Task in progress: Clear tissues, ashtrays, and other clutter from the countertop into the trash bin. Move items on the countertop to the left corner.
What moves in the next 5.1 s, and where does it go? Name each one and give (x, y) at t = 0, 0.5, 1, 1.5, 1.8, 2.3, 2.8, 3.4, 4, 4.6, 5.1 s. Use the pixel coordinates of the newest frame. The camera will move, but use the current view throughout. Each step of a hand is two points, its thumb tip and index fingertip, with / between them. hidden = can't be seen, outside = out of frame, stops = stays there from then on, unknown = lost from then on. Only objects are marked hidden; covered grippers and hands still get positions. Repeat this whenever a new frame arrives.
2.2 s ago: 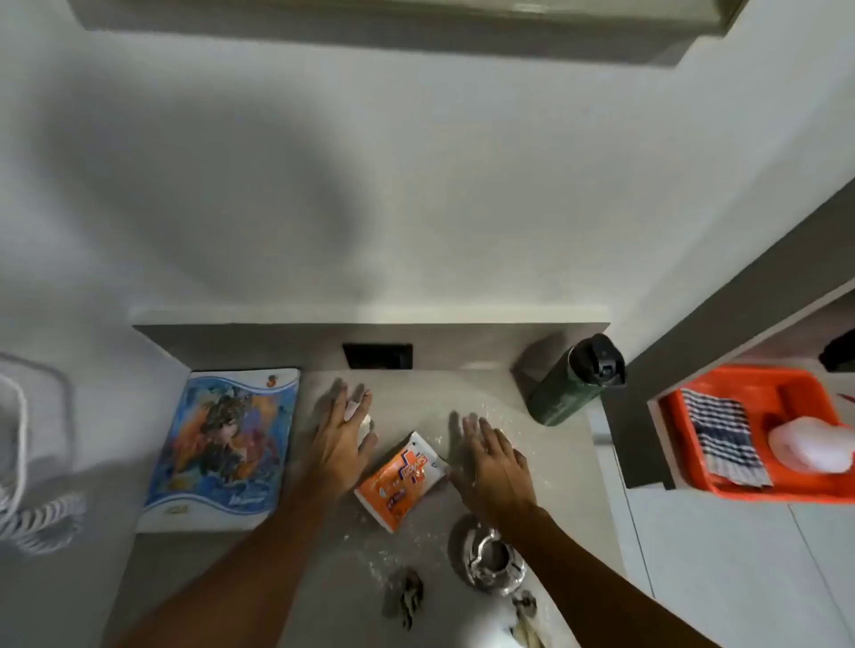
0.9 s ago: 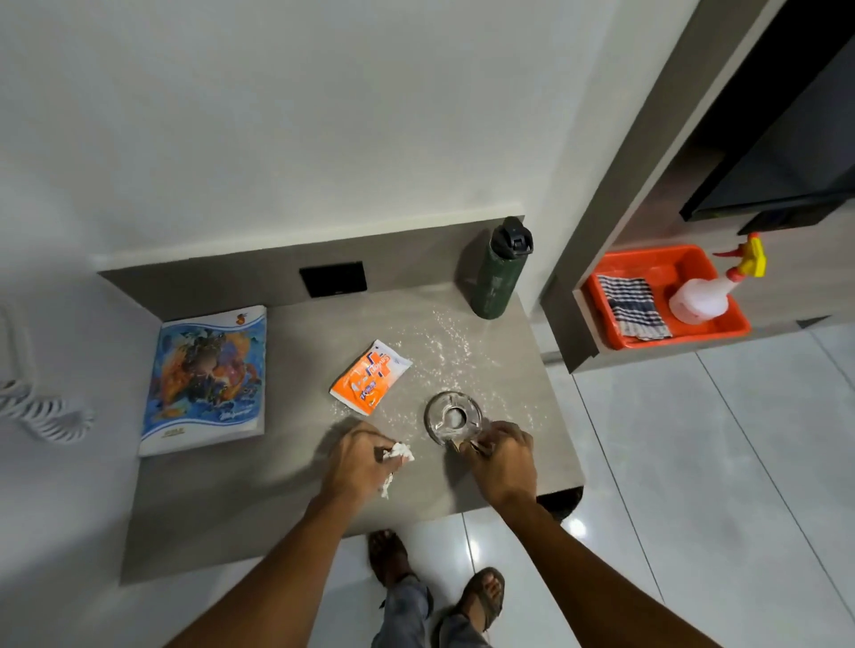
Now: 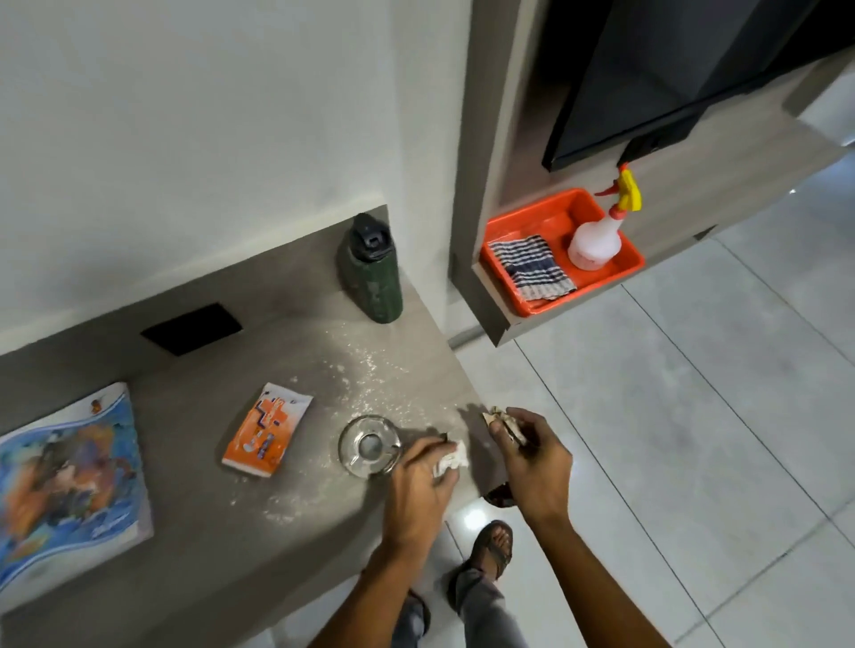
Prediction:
crumpled white tissue: (452, 460) (546, 408) hidden hidden hidden hidden hidden hidden hidden hidden hidden
pale dry leaf: (508, 425) (563, 447) (533, 452) hidden hidden hidden hidden hidden hidden hidden hidden
orange and white packet: (266, 429) (266, 429) (266, 429) (266, 429) (266, 429) (266, 429) (268, 419) (112, 442) (22, 469) (23, 486) (23, 486)
round steel ashtray: (370, 445) (370, 445) (370, 445) (370, 445) (370, 445) (370, 445) (361, 447) (221, 441) (92, 451) (101, 444) (101, 444)
left hand: (453, 475)/(454, 450) (548, 404)/(549, 393) (522, 424)/(518, 416) (549, 392)/(522, 386) (518, 373)/(502, 367) (323, 397)/(286, 373) (289, 432)/(259, 393) (136, 460)/(80, 438) (50, 466)/outside (136, 457)/(91, 434) (229, 515)/(189, 485)
right hand: (495, 427)/(507, 415) (561, 436)/(570, 435) (533, 452)/(547, 441) (540, 433)/(546, 414) (529, 393)/(533, 370) (353, 449)/(347, 396) (333, 479)/(339, 413) (181, 486)/(189, 409) (54, 489)/(56, 421) (170, 439)/(190, 371) (347, 319)/(416, 285)

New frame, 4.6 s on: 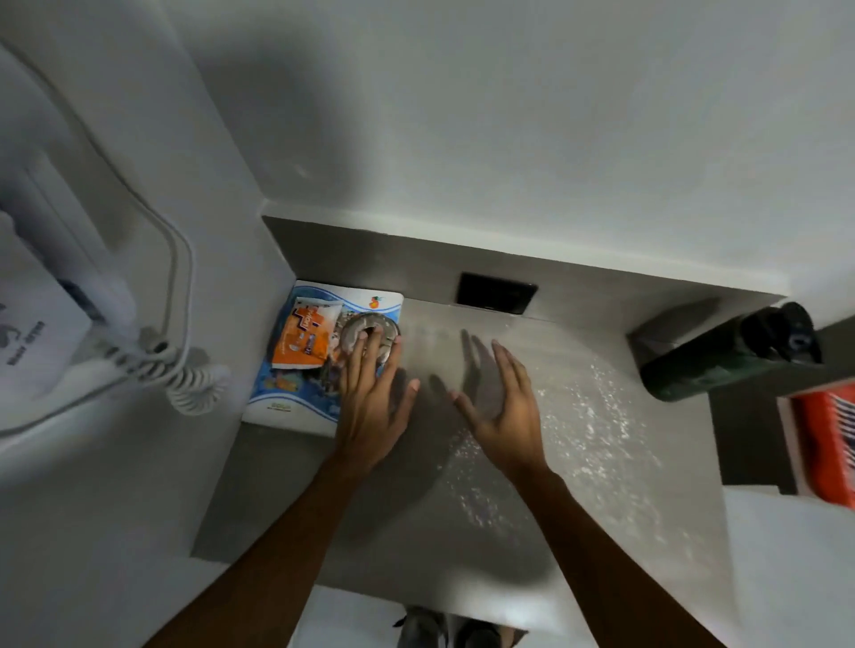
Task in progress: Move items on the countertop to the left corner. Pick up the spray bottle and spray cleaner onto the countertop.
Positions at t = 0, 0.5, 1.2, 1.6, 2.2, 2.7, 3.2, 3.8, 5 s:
green water bottle: (724, 355) (724, 355) (570, 344) (453, 301) (436, 296) stops
spray bottle with yellow trigger: outside outside outside outside outside outside outside outside (756, 538)
left hand: (413, 380)/(392, 337) (445, 482)/(424, 428) (434, 482)/(413, 431) (428, 479)/(413, 432) (427, 482)/(414, 436) (544, 510)/(530, 452) (769, 534)/(740, 456) (753, 514)/(734, 443) (611, 464)/(589, 410)
right hand: (454, 388)/(499, 339) (685, 394)/(771, 403) (543, 367)/(591, 328) (424, 321)/(475, 286) (417, 334)/(475, 288) (689, 443)/(712, 419) outside outside outside

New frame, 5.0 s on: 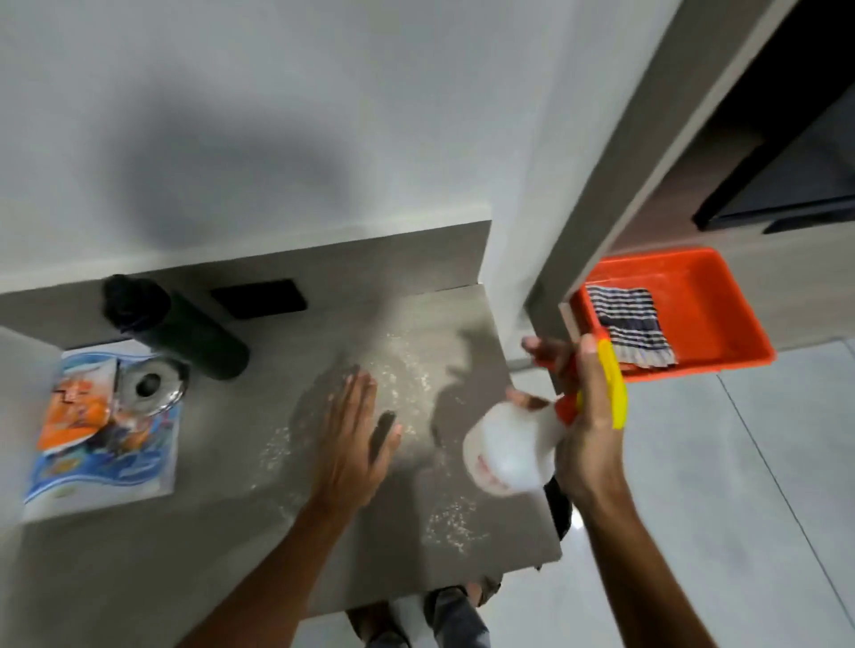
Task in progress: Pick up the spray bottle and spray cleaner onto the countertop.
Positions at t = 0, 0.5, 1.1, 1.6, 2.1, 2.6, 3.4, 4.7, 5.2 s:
spray bottle with yellow trigger: (532, 438) (352, 589) (371, 583) (487, 647) outside (353, 592) (556, 506) (709, 316) (719, 312)
left hand: (393, 422)/(370, 379) (222, 535)/(194, 492) (222, 533)/(194, 491) (219, 535)/(190, 492) (207, 534)/(192, 495) (214, 533)/(195, 492) (443, 445)/(414, 400) (539, 407)/(503, 359) (536, 409)/(499, 361)
right hand: (585, 341)/(550, 340) (292, 495)/(274, 489) (331, 497)/(309, 491) (469, 550)/(475, 534) (296, 585)/(273, 603) (333, 495)/(319, 525) (603, 429)/(567, 431) (738, 256)/(741, 251) (632, 313)/(642, 297)

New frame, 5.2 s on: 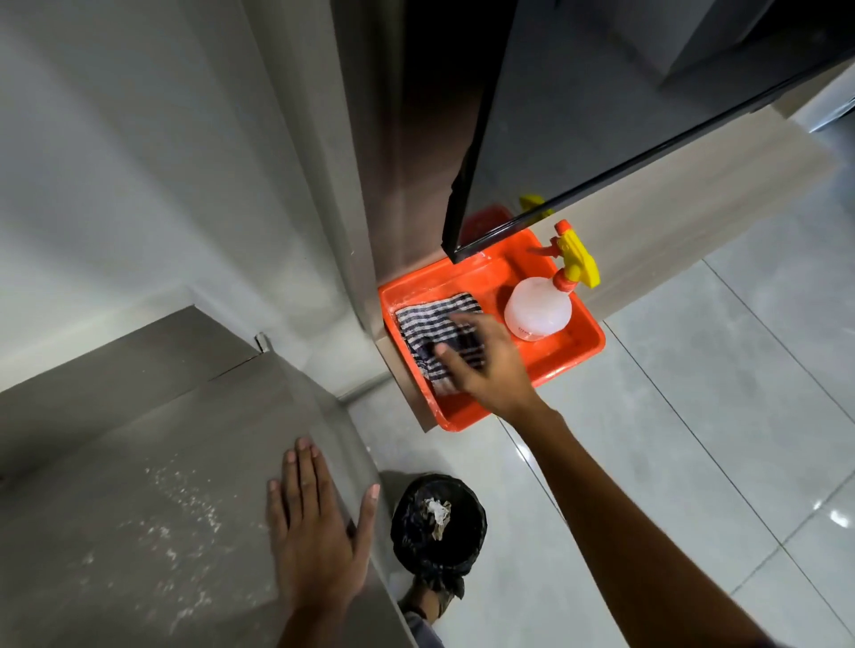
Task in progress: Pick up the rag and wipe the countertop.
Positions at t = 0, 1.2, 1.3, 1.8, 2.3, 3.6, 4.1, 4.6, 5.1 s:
checkered rag: (440, 337) (441, 429) (401, 454) (243, 576) (57, 563) outside (268, 556) outside (311, 628)
left hand: (369, 492)/(306, 451) (342, 497)/(302, 458) (306, 520)/(277, 477) outside outside outside outside outside outside
right hand: (440, 346)/(452, 317) (472, 404)/(398, 402) (433, 415)/(385, 391) (193, 616)/(237, 536) (7, 597)/(24, 523) outside (213, 573)/(259, 501) outside outside/(298, 578)

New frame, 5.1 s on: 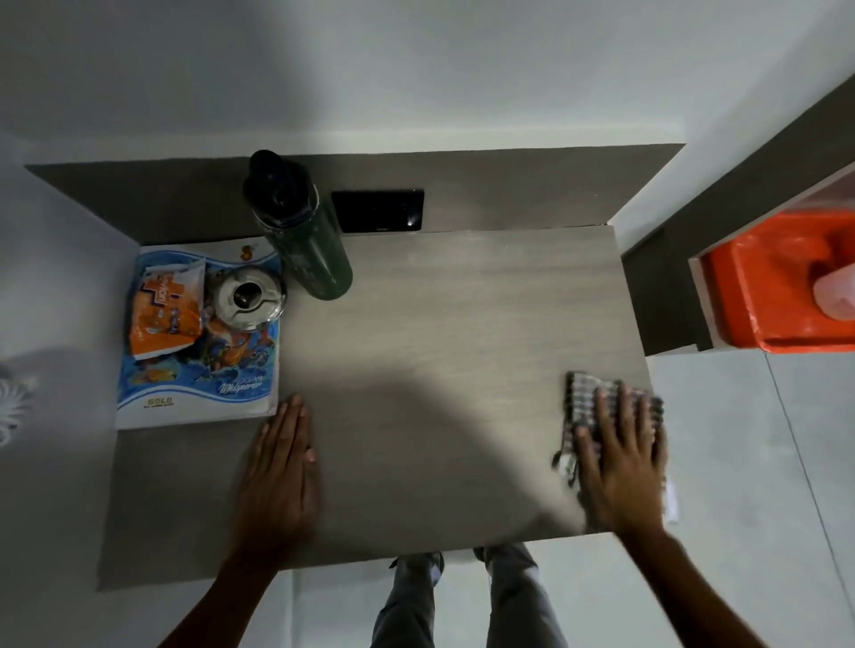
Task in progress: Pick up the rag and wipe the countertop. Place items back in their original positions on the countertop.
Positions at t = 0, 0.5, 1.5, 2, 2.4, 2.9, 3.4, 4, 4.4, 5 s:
checkered rag: (612, 436) (470, 289) (565, 309) (417, 434) (613, 451) (703, 416) (802, 377) (825, 270) (765, 280) (767, 288)
right hand: (580, 436)/(598, 400) (438, 288)/(454, 249) (532, 296)/(566, 268) (377, 455)/(393, 396) (588, 449)/(606, 410) unknown

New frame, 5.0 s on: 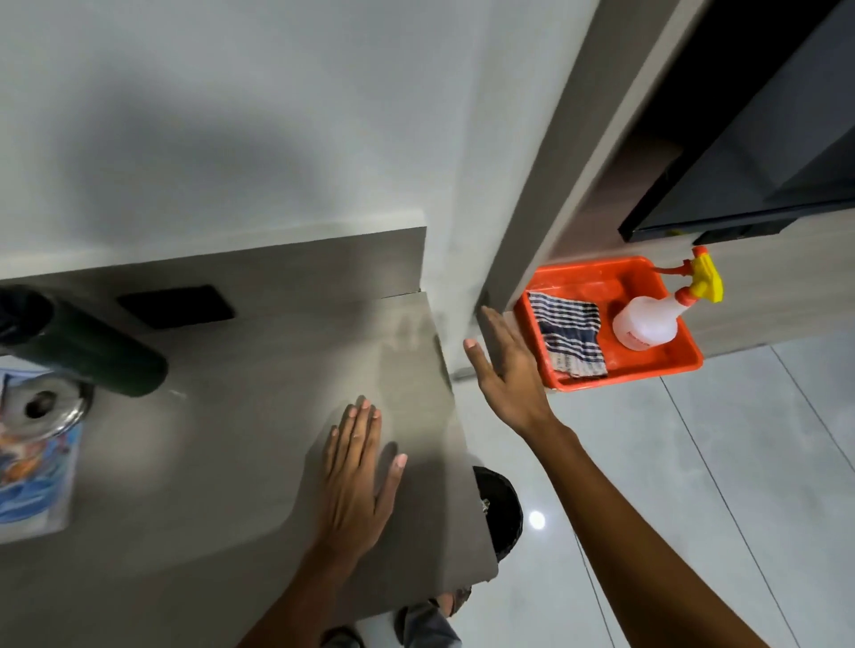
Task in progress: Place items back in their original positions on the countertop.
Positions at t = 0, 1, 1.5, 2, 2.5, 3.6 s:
green water bottle: (77, 345) (74, 330) (220, 309) (370, 288) (381, 286) (350, 290)
left hand: (396, 454)/(374, 410) (151, 523)/(124, 484) (159, 524)/(134, 485) (158, 525)/(129, 484) (151, 524)/(125, 483) outside
right hand: (468, 339)/(485, 308) (17, 384)/(79, 308) (179, 342)/(240, 287) (352, 300)/(392, 264) (363, 318)/(424, 285) (5, 448)/(29, 371)

